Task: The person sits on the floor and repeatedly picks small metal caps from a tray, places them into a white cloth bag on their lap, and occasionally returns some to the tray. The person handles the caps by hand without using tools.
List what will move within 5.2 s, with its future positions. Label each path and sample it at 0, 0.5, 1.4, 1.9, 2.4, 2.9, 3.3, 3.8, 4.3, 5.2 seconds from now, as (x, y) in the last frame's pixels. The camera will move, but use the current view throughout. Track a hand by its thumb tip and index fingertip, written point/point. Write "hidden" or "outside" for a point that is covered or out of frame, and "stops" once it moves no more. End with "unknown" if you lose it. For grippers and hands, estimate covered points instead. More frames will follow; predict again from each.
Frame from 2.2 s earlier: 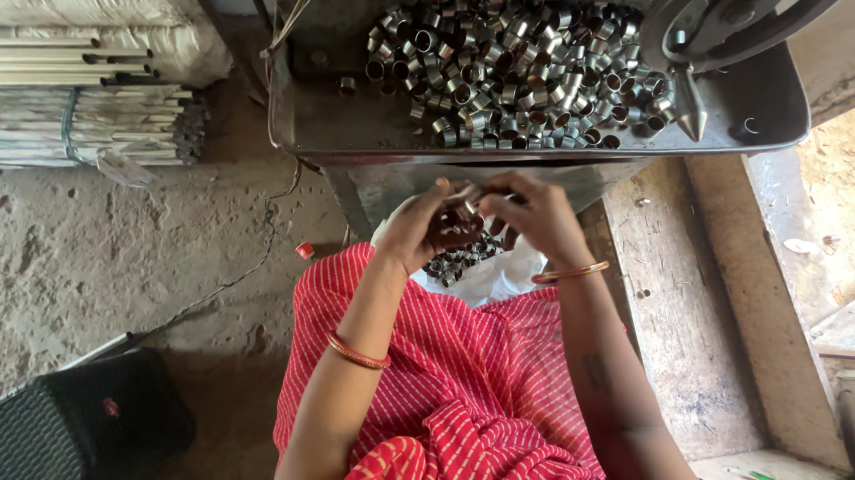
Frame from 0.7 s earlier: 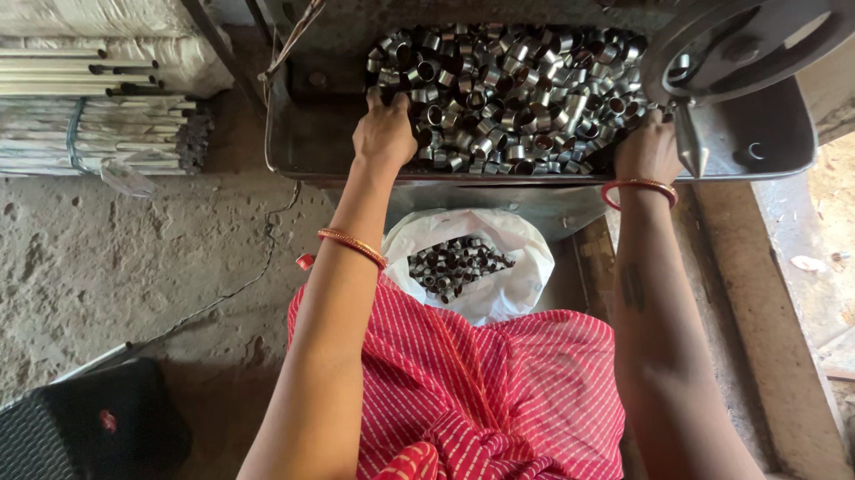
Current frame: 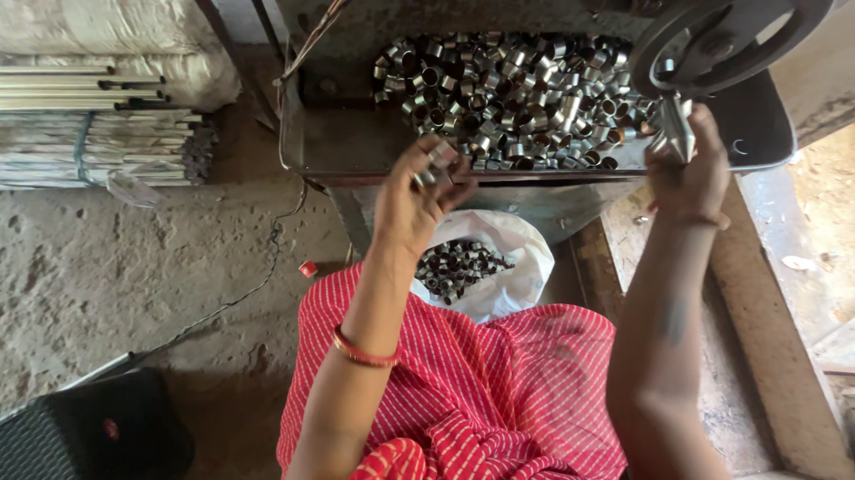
handful of metal caps: (432, 168) (495, 245) (470, 268) (488, 274) (490, 272) (488, 259) (486, 260) (491, 281) (462, 243) hidden
handful of metal caps: (668, 133) (522, 258) hidden hidden hidden hidden hidden hidden hidden hidden
handful of metal caps: hidden hidden hidden hidden hidden hidden (638, 195) (526, 266) (528, 289) (530, 297)
left hand: (426, 157)/(436, 140) (502, 243)/(500, 233) (461, 244)/(477, 248) (477, 253)/(499, 259) (478, 243)/(503, 250) (472, 234)/(500, 237) (471, 231)/(503, 235) (504, 264)/(505, 272) (484, 235)/(468, 225) (413, 121)/(405, 115)
right hand: (702, 113)/(691, 107) (524, 221)/(522, 218) (473, 268)/(476, 253) (501, 264)/(501, 254) (665, 147)/(696, 122) (636, 139)/(664, 114) (641, 182)/(634, 169) (502, 280)/(516, 254) (543, 258)/(526, 274) (546, 270)/(530, 282)

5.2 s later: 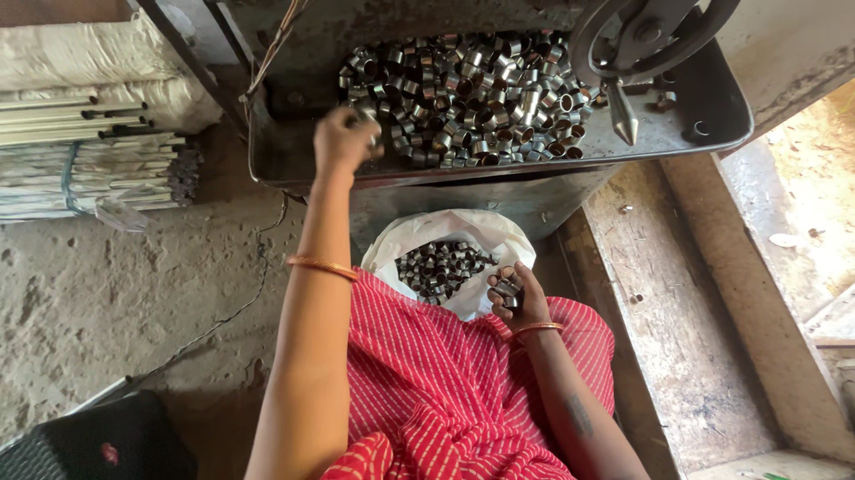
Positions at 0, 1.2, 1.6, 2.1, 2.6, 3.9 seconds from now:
handful of metal caps: (362, 125) (435, 262) hidden hidden hidden hidden
handful of metal caps: hidden hidden hidden hidden (370, 111) (378, 133)
left hand: (376, 126)/(369, 121) (440, 270)/(437, 256) (442, 232)/(441, 232) (427, 162)/(396, 123) (401, 148)/(380, 120) (373, 108)/(374, 95)
right hand: (520, 263)/(505, 276) (504, 267)/(487, 274) stops

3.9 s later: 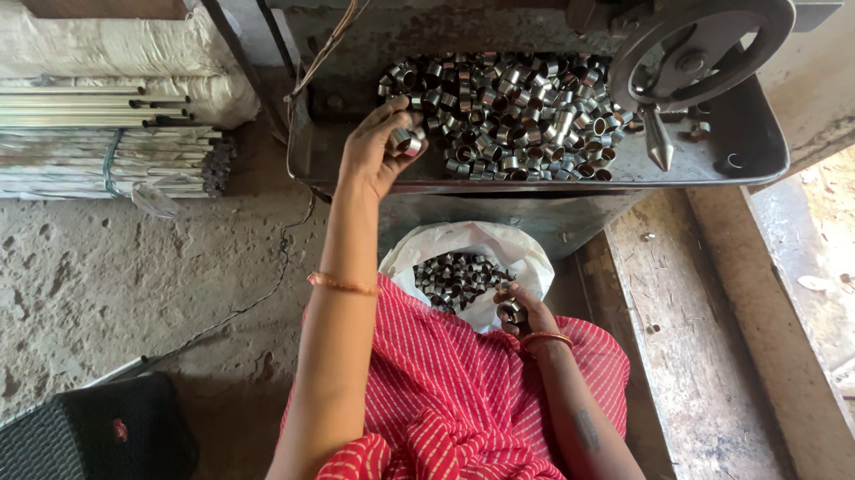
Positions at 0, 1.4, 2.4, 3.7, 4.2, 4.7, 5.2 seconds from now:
handful of metal caps: (510, 309) (513, 305) (513, 306) (511, 309) (512, 306) (510, 303) (497, 297)
handful of metal caps: (406, 140) (447, 134) (405, 124) (448, 230) (459, 262) (459, 262) hidden
left hand: (403, 116)/(405, 103) (485, 173)/(471, 135) (431, 131)/(403, 126) (439, 212)/(456, 195) (463, 245)/(467, 239) (458, 264)/(464, 252) (492, 271)/(468, 260)

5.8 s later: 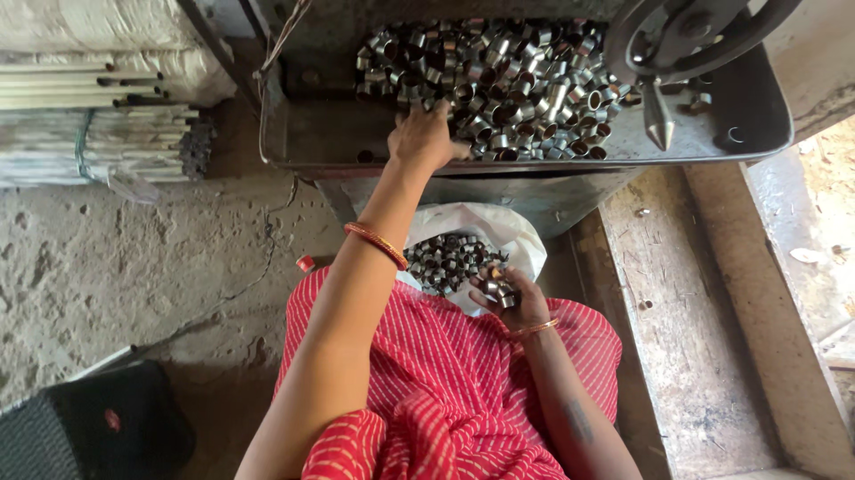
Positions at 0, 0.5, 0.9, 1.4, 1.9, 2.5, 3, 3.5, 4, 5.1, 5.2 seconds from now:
handful of metal caps: (498, 289) (499, 288) (499, 290) (499, 290) (498, 293) (502, 288) (494, 286) (485, 264) hidden hidden hidden
handful of metal caps: hidden (420, 106) (418, 104) (414, 104) (398, 106) (446, 211) (453, 252) hidden hidden hidden hidden
left hand: (469, 155)/(446, 98) (450, 161)/(440, 111) (451, 160)/(435, 108) (437, 117)/(424, 87) (388, 93)/(392, 83) (432, 210)/(448, 191) (461, 256)/(458, 228) (431, 152)/(427, 137) (408, 144)/(383, 86) (394, 133)/(395, 80) (388, 131)/(397, 92)
right hand: (511, 267)/(492, 266) (507, 269)/(490, 267) (506, 269)/(490, 267) (505, 268)/(490, 268) (504, 270)/(488, 269) (509, 268)/(492, 265) (510, 270)/(490, 266) (509, 246)/(486, 243) (577, 175)/(593, 165) (570, 148)/(609, 99) (570, 149)/(613, 101)

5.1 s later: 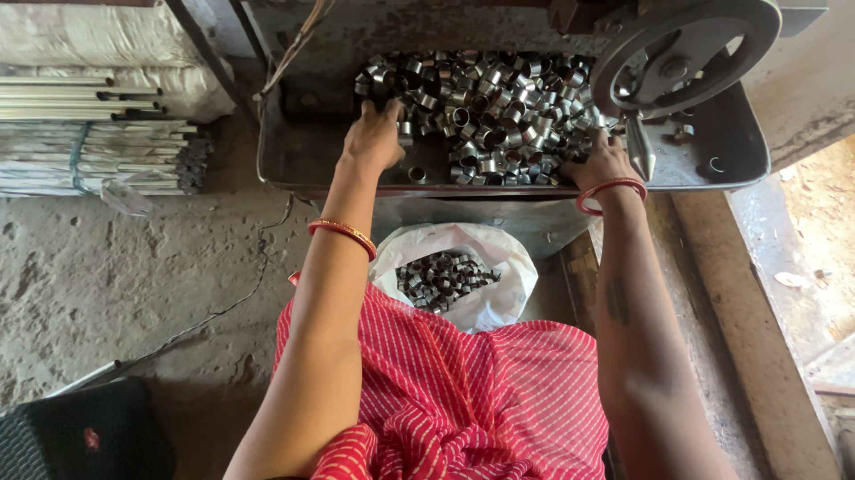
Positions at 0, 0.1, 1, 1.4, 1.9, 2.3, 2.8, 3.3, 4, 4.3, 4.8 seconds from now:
handful of metal caps: (387, 109) (386, 113) (417, 160) (430, 215) (437, 237) (446, 243) (440, 257) (443, 262) (438, 263) hidden hidden
handful of metal caps: hidden hidden (584, 142) (606, 133) (559, 202) (472, 277) (457, 280) (465, 287) (496, 284) (506, 299) (504, 301)
left hand: (391, 153)/(394, 103) (385, 151)/(395, 114) (380, 136)/(419, 133) (398, 187)/(433, 188) (432, 213)/(441, 212) (467, 248)/(452, 231) (433, 238)/(438, 241) (434, 247)/(444, 245) (450, 258)/(436, 243) (424, 153)/(416, 140) (446, 178)/(425, 131)
right hand: (561, 172)/(598, 127) (561, 172)/(602, 128) (564, 162)/(602, 130) (602, 135)/(625, 126) (580, 190)/(563, 195) (486, 240)/(469, 250) (471, 264)/(452, 263) (477, 271)/(460, 277) (504, 269)/(489, 271) (513, 277)/(499, 279) (509, 280)/(496, 284)

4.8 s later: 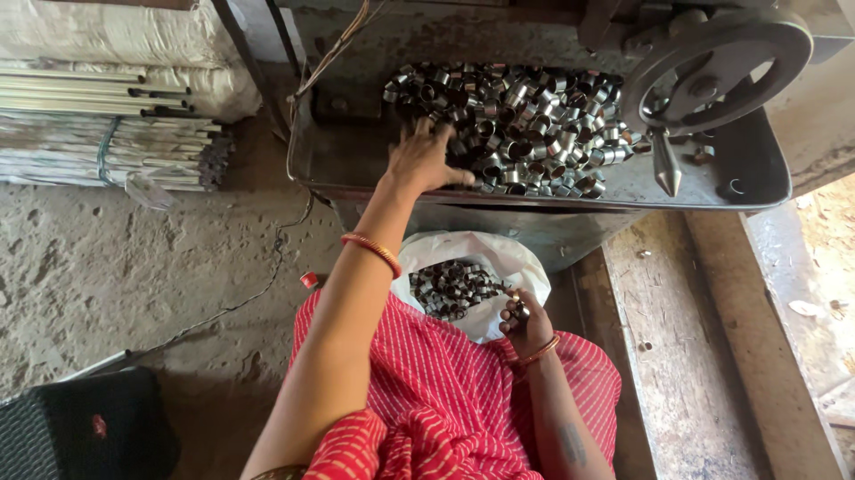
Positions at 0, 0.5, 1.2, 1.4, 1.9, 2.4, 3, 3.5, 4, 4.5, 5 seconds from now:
handful of metal caps: (516, 309) (513, 307) (501, 301) (480, 278) (655, 273) hidden hidden hidden hidden hidden hidden
handful of metal caps: (434, 137) (416, 137) (438, 264) (444, 274) hidden hidden hidden hidden hidden hidden hidden
left hand: (466, 183)/(448, 136) (430, 129)/(429, 117) (425, 248)/(453, 240) (422, 253)/(449, 248) (437, 149)/(437, 153) (447, 148)/(428, 143) (444, 147)/(425, 146) (445, 145)/(427, 143) (448, 152)/(433, 151) (454, 163)/(442, 164) (455, 151)/(442, 153)
right hand: (522, 289)/(509, 291) (522, 288)/(508, 289) (496, 277)/(489, 267) (473, 274)/(483, 251) (683, 259)/(660, 253) unknown

